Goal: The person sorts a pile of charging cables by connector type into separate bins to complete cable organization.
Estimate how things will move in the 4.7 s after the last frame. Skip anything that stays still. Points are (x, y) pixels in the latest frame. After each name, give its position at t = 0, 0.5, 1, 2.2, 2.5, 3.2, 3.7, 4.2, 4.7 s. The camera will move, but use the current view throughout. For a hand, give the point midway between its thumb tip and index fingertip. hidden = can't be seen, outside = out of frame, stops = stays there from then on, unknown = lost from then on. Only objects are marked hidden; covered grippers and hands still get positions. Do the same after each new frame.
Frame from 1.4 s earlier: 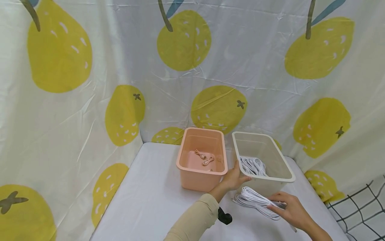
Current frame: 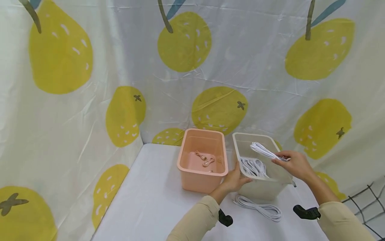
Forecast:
coiled white charging cable: (268, 153) (264, 144) (253, 154) hidden hidden hidden hidden hidden hidden
right hand: (278, 160) (272, 149) (270, 139) (269, 149) (271, 155) (273, 174) (271, 193) (269, 200) (265, 203)

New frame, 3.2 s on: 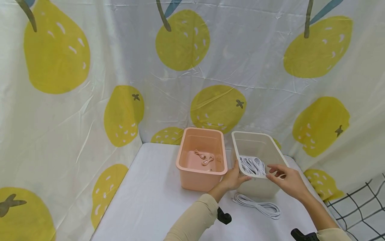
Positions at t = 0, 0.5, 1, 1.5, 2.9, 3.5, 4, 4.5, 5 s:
coiled white charging cable: (257, 206) (257, 206) (257, 206) (257, 206) (258, 202) (269, 199) (276, 180) (277, 168) (272, 156)
right hand: (272, 172) (270, 191) (268, 198) (264, 201) (268, 208) (280, 206) (287, 186) (287, 175) (284, 162)

